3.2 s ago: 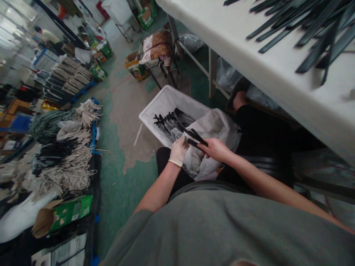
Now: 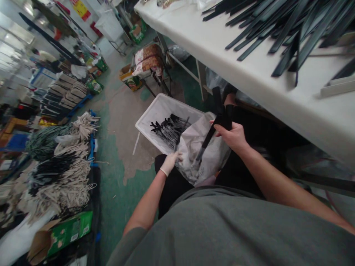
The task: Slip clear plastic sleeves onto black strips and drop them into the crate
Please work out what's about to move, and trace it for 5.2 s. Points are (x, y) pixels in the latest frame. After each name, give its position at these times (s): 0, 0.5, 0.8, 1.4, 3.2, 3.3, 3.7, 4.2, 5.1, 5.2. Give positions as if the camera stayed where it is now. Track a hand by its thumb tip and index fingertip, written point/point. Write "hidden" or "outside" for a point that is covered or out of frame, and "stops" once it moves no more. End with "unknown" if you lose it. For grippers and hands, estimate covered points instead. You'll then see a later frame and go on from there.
black strip: (204, 146) (162, 136) hidden hidden hidden hidden hidden hidden hidden hidden
black strip: (219, 105) (213, 112) (224, 112) (217, 112) (196, 129) (196, 129) (196, 127) (198, 127) (190, 143) (189, 143)
black strip: hidden hidden hidden hidden (204, 133) (203, 133) (203, 132) (204, 129) (201, 140) (200, 140)
clear plastic sleeve: (194, 164) (163, 137) hidden hidden hidden hidden hidden hidden hidden hidden
clear plastic sleeve: hidden hidden hidden hidden (197, 151) (197, 149) (201, 152) (173, 134) (176, 138) (174, 138)
left hand: (180, 151)/(182, 156) (151, 122)/(149, 120) (198, 141)/(196, 146) (197, 143)/(199, 145) (192, 142)/(192, 147) (200, 153)/(197, 153) (201, 152)/(201, 154) (159, 119)/(162, 120) (172, 139)/(177, 140) (170, 138)/(175, 140)
right hand: (213, 126)/(211, 124) (207, 127)/(205, 127) (213, 123)/(211, 124) (212, 124)/(210, 125) (196, 145)/(205, 147) (196, 145)/(204, 146) (199, 144)/(203, 144) (201, 134)/(199, 141) (196, 148)/(199, 154) (196, 149)/(200, 155)

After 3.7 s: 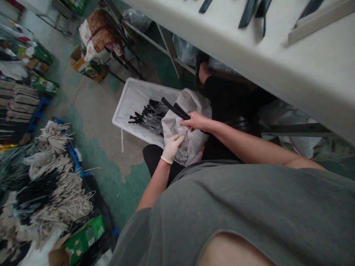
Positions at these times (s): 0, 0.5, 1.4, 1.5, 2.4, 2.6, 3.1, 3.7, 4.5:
black strip: (173, 109) (174, 108) (171, 127) (169, 127) (174, 132) (174, 131) (183, 133) (172, 131) (172, 133)
black strip: (181, 112) (181, 109) (180, 121) (179, 122) (176, 125) (177, 124) (180, 120) (178, 129) (180, 130)
clear plastic sleeve: (184, 134) (152, 122) (157, 126) (155, 126) (159, 131) (157, 131) (155, 130) (154, 126) (155, 133)
left hand: (184, 133)/(185, 135) (131, 110)/(135, 110) (153, 127)/(158, 128) (150, 127)/(156, 127) (166, 128)/(170, 128) (167, 128)/(170, 128) (163, 129)/(166, 126) (164, 126)/(168, 126) (163, 127)/(165, 127)
right hand: (180, 125)/(184, 125) (179, 115)/(180, 123) (177, 131)/(182, 136) (178, 132)/(182, 137) (176, 135)/(180, 138) (176, 138)/(180, 138) (178, 121)/(182, 127) (179, 136)/(182, 137) (182, 138)/(189, 139)

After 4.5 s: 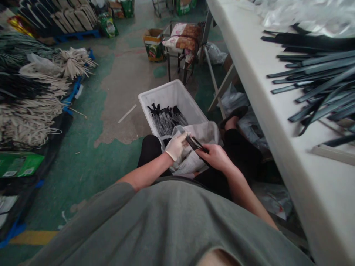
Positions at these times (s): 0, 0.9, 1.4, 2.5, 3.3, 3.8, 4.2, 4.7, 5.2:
black strip: (191, 143) (195, 147) (187, 149) (201, 140) hidden hidden hidden hidden hidden
black strip: (199, 145) (212, 144) (219, 148) (210, 132) (207, 130) (230, 130) (226, 131) (225, 130) (196, 148)
clear plastic sleeve: (177, 132) (184, 139) (183, 146) (189, 154) hidden hidden hidden hidden hidden
clear plastic sleeve: hidden hidden hidden hidden hidden hidden hidden (189, 144) (186, 159)
left hand: (187, 133)/(188, 134) (192, 140)/(196, 142) (176, 132)/(187, 139) (204, 147)/(202, 146) unknown
right hand: (197, 151)/(200, 156) (205, 145)/(200, 140) (209, 154)/(206, 154) (205, 135)/(202, 136) (200, 136)/(199, 128) (222, 131)/(219, 131) (219, 132)/(216, 131) (215, 132)/(213, 135) (186, 150)/(188, 157)

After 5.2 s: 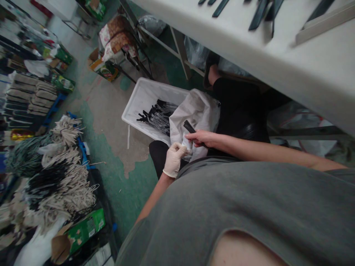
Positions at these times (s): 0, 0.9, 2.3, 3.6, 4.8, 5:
black strip: (190, 128) (191, 126) (185, 134) (182, 130) (177, 128) (180, 132)
black strip: hidden hidden (189, 127) (193, 122) (187, 120) (180, 119)
clear plastic sleeve: (186, 145) (187, 145) (176, 133) (162, 135) (158, 132) (154, 132)
left hand: (186, 146)/(180, 150) (187, 146)/(184, 146) (171, 130)/(175, 131) (169, 131)/(170, 133) (167, 125)/(171, 125) (172, 123)/(177, 123)
right hand: (183, 135)/(188, 140) (183, 135)/(190, 137) (188, 133)/(193, 135) (193, 128)/(199, 131) (182, 127)/(193, 132) (181, 124)/(191, 129)

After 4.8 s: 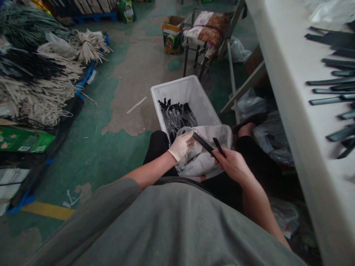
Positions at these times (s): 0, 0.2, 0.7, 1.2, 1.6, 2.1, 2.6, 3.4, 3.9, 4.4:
black strip: (203, 143) (203, 149) (207, 146) (202, 145) (194, 151) (185, 182) (200, 170) (191, 146) (187, 109) (190, 112)
black strip: (219, 147) (214, 141) (219, 147) (217, 153) (230, 157) (248, 144) (233, 138) (239, 139) (256, 135) (240, 135)
clear plastic sleeve: (184, 131) (181, 128) (186, 133) (190, 136) (190, 147) (179, 177) (178, 158) (178, 135) (186, 120) hidden
left hand: (197, 134)/(199, 136) (204, 137)/(206, 140) (201, 136)/(203, 137) (199, 140)/(202, 141) (183, 132)/(193, 139) (196, 138)/(197, 137) unknown
right hand: (209, 148)/(213, 159) (211, 145)/(214, 156) (212, 150)/(214, 161) (209, 149)/(206, 142) (215, 159)/(211, 160) (234, 147)/(227, 149) (224, 139)/(216, 139) (228, 137)/(224, 134) (248, 132)/(236, 132) (234, 131)/(227, 134)

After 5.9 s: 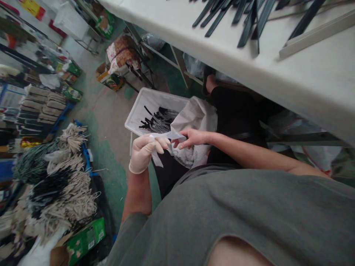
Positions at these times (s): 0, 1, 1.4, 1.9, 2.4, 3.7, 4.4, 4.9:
black strip: (187, 136) (190, 120) (188, 119) (188, 122) (180, 134) (183, 137) (178, 134) (185, 140)
clear plastic sleeve: (165, 137) (188, 133) (184, 130) (162, 128) (168, 130) (167, 138) stops
left hand: (151, 141)/(157, 153) (192, 138)/(194, 139) (196, 149)/(198, 152) (153, 127)/(157, 128) (166, 128)/(170, 129) (168, 135)/(172, 134) (168, 133)/(172, 131) (167, 135)/(170, 132)
right hand: (181, 149)/(173, 142) (184, 126)/(183, 128) (186, 125)/(183, 127) (186, 127)/(186, 132) (178, 140)/(181, 146) (181, 142)/(173, 135) (181, 137)/(179, 137) (188, 159)/(175, 149)

